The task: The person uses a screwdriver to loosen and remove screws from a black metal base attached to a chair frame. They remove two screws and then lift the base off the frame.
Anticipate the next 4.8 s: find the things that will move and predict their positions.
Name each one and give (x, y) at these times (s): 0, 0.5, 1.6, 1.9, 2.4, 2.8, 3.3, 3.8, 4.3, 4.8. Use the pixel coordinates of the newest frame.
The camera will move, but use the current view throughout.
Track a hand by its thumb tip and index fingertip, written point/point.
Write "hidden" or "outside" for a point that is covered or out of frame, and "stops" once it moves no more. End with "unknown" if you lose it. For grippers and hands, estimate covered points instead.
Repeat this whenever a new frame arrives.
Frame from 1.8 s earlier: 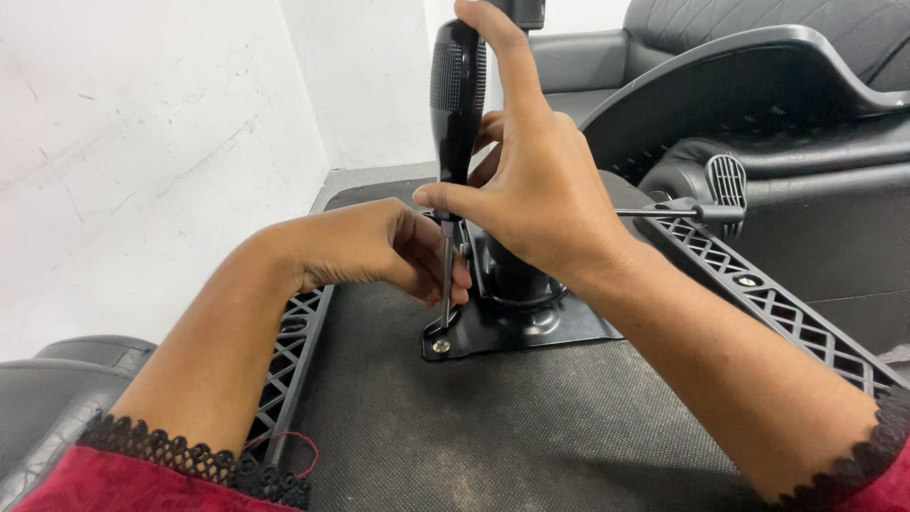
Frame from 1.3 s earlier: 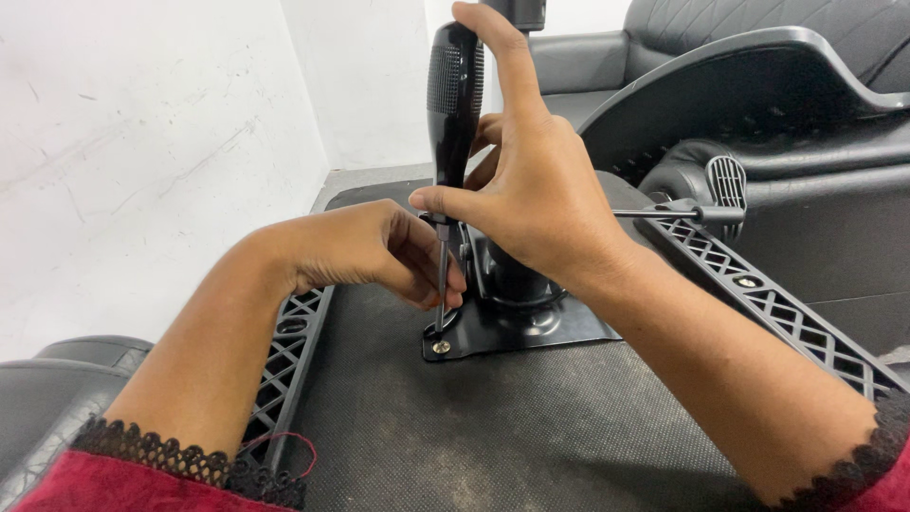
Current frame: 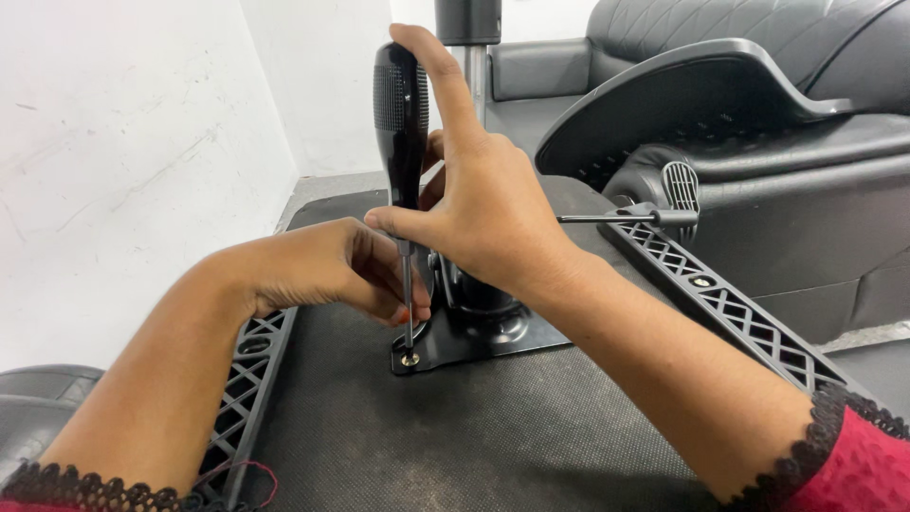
right hand: (370, 225)/(414, 30) (376, 224)/(417, 25) (385, 207)/(431, 29) (385, 209)/(426, 38) (385, 202)/(441, 29) (384, 207)/(441, 35) (382, 206)/(440, 41) (387, 208)/(442, 41) (388, 206)/(443, 49) (388, 207)/(446, 52)

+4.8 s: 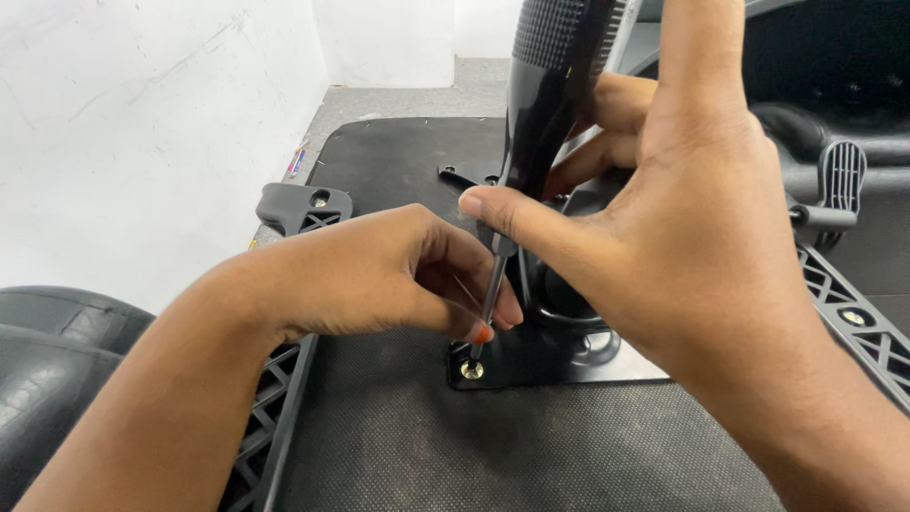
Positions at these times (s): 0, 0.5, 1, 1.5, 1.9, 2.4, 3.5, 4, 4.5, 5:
black-handled screwdriver: (528, 158) (509, 153) (477, 154) (461, 165) (470, 158) (481, 157) (492, 178) (486, 178) (496, 171) (520, 170)
left hand: (483, 342)/(508, 326) (463, 342)/(490, 322) (461, 346)/(473, 333) (470, 337)/(492, 327) (474, 264)/(506, 256) (494, 283)/(491, 252) (501, 314)/(499, 281) (509, 311)/(487, 275) (508, 274)/(490, 248) (475, 279)/(488, 203)
right hand: (490, 191)/outside (472, 225)/outside (402, 195)/outside (428, 208)/outside (435, 207)/outside (450, 192)/outside (399, 20)/outside outside (477, 65)/outside (478, 72)/outside

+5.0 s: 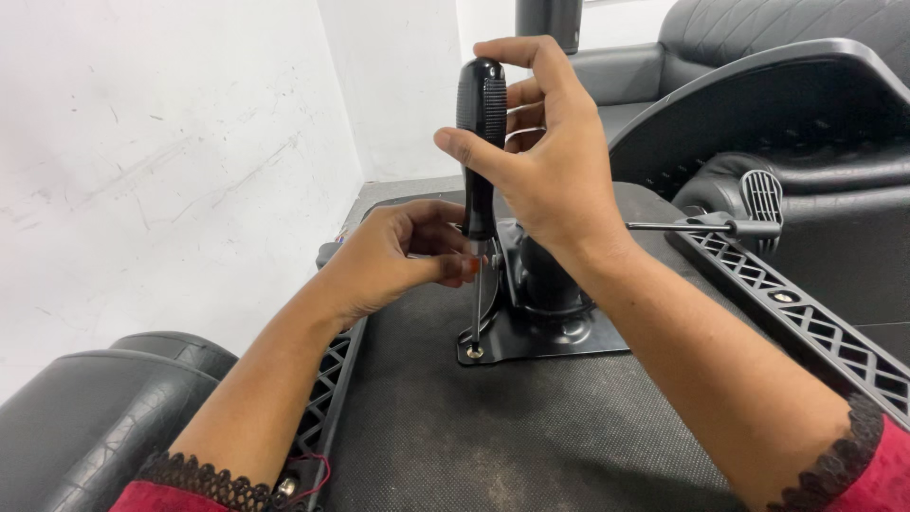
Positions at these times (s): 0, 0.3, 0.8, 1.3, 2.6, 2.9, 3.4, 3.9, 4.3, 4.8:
left hand: (463, 267)/(470, 222) (473, 268)/(473, 226) (476, 264)/(472, 237) (477, 281)/(487, 251) (473, 283)/(466, 268) (474, 284)/(471, 266) (473, 313)/(479, 304) (479, 309)/(472, 301) stops
right hand: (441, 140)/(480, 56) (473, 132)/(469, 50) (464, 132)/(492, 57) (450, 134)/(492, 32) (461, 147)/(478, 50) (454, 144)/(476, 45) (446, 164)/(478, 53) (448, 150)/(488, 53) (457, 144)/(501, 57) (475, 136)/(495, 42)

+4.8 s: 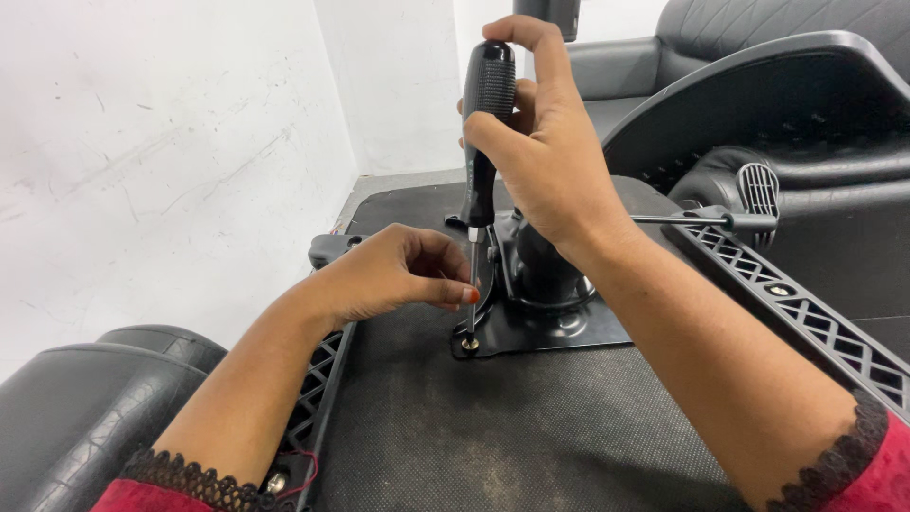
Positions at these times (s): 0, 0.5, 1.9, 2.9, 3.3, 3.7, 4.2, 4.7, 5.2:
black-handled screwdriver: (481, 181) (484, 180) (470, 181) (474, 181) (455, 182) (465, 183) (467, 182) (460, 185) (459, 185)
left hand: (472, 297)/(467, 293) (470, 301)/(464, 294) (415, 186)/(459, 255) (424, 175)/(466, 256) (428, 181)/(475, 251) (433, 186)/(452, 260) (441, 194)/(452, 271) (437, 198)/(453, 269) (443, 203)/(455, 272)
right hand: (470, 127)/(491, 30) (480, 120)/(500, 29) (433, 138)/(468, 34) (456, 139)/(486, 30) (412, 144)/(433, 22) (431, 146)/(460, 27) (453, 150)/(462, 25) (447, 140)/(454, 30) (451, 129)/(453, 22)

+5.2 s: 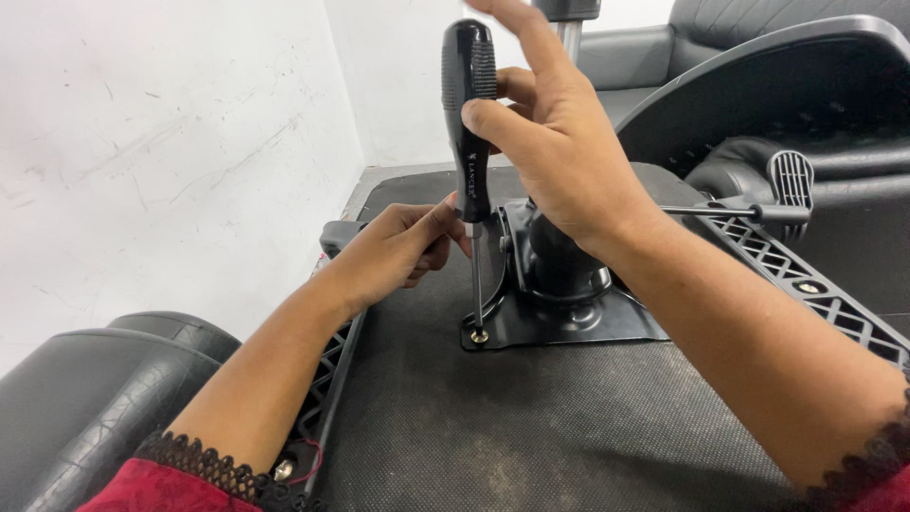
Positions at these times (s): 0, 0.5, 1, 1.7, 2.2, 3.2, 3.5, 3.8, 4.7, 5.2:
black-handled screwdriver: (472, 171) (486, 170) (487, 169) (490, 168) (481, 170) (500, 172) (504, 173) (497, 177) (489, 169) (500, 171)
left hand: (455, 190)/(466, 261) (458, 193)/(468, 262) (478, 222)/(473, 273) (485, 240)/(468, 276) (483, 239)/(467, 271) (485, 247)/(476, 271) (483, 256)/(474, 283) (482, 262)/(474, 286) (477, 306)/(478, 293) (481, 301)/(481, 291)
right hand: (465, 110)/outside (478, 79)/(500, 8) (487, 70)/(500, 8) (500, 62)/(496, 28) (496, 70)/(484, 28) (507, 71)/(510, 21) (480, 74)/(513, 23) (512, 70)/(498, 33) (468, 69)/(487, 16) (477, 73)/(503, 19)

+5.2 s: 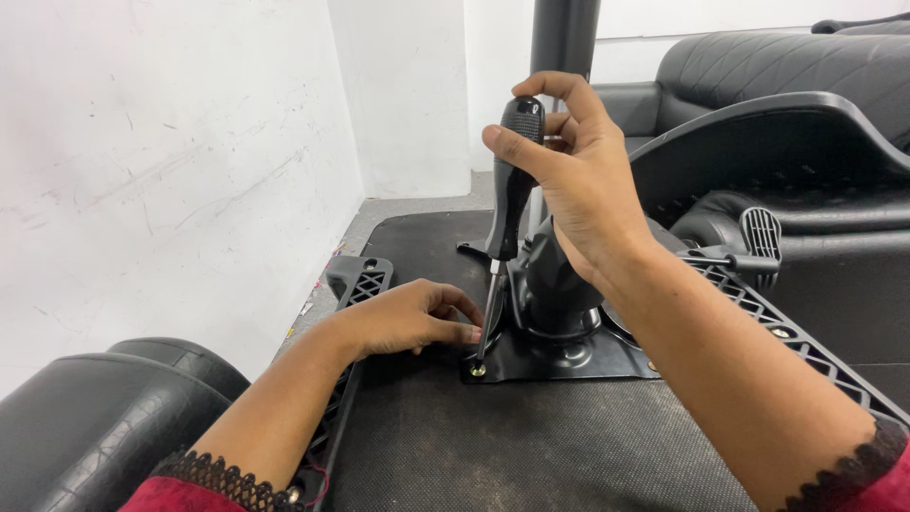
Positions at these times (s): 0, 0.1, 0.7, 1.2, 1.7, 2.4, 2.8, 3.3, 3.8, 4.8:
left hand: (481, 336)/(479, 326) (481, 336)/(477, 327) (477, 341)/(472, 346) (470, 355)/(467, 351) stops
right hand: (489, 137)/(513, 94) (496, 136)/(505, 92) (493, 137)/(500, 91) (503, 141)/(504, 93) (508, 143)/(506, 98) (489, 137)/(506, 96) (499, 135)/(499, 98) (489, 138)/(493, 99) (492, 143)/(499, 99) (495, 149)/(495, 90)

